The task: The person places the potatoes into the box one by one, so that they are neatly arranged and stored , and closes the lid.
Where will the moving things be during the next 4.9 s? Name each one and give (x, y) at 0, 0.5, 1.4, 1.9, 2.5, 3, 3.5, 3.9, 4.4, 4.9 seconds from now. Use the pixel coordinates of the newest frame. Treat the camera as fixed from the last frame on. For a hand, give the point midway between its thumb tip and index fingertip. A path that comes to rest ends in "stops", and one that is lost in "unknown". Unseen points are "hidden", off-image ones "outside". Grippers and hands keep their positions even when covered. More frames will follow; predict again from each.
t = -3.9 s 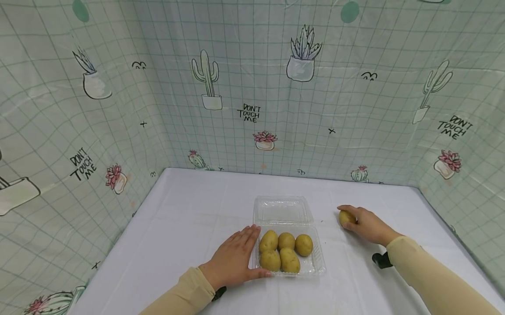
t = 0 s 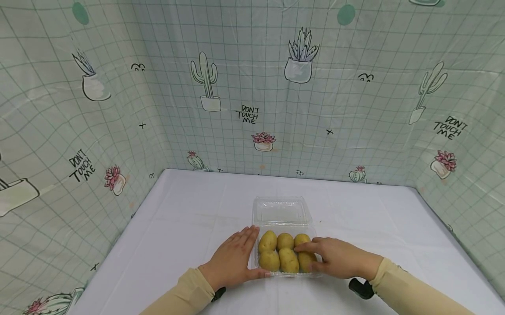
hinged lid of clear plastic box: (281, 211) (281, 211) (281, 211) (281, 211) (282, 208) (282, 201) (285, 198) (287, 201) (288, 208) (288, 213)
right hand: (302, 257) (304, 255) (309, 239) (312, 228) (308, 225) (308, 224) (310, 221) (312, 220) (316, 225) (318, 229)

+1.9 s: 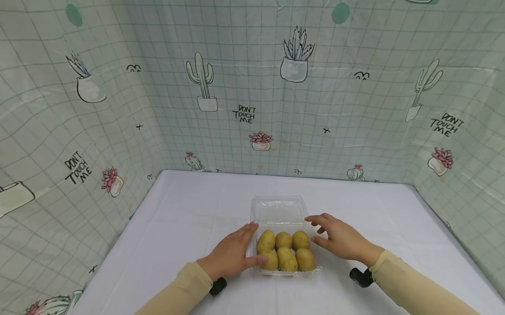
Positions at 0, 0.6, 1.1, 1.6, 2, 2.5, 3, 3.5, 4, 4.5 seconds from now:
hinged lid of clear plastic box: (279, 210) (279, 208) (279, 200) (282, 197) (284, 200) (285, 207) (285, 212) (285, 215) (285, 218) (286, 226)
left hand: (264, 238) (265, 231) (264, 228) (263, 223) (263, 218) (262, 217) (262, 222) (261, 225) (260, 231) (259, 236)
right hand: (309, 227) (306, 224) (306, 223) (307, 220) (309, 219) (313, 224) (315, 228) (318, 230) (321, 234) (323, 238)

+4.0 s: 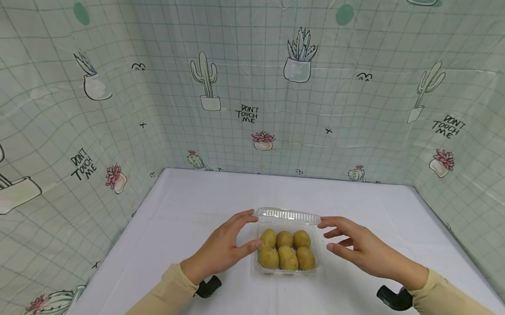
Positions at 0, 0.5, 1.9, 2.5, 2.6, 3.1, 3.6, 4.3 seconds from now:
hinged lid of clear plastic box: (287, 217) (288, 225) (287, 244) stops
left hand: (262, 229) (261, 234) (259, 256) (259, 248) stops
right hand: (323, 233) (325, 238) (323, 260) (321, 256) stops

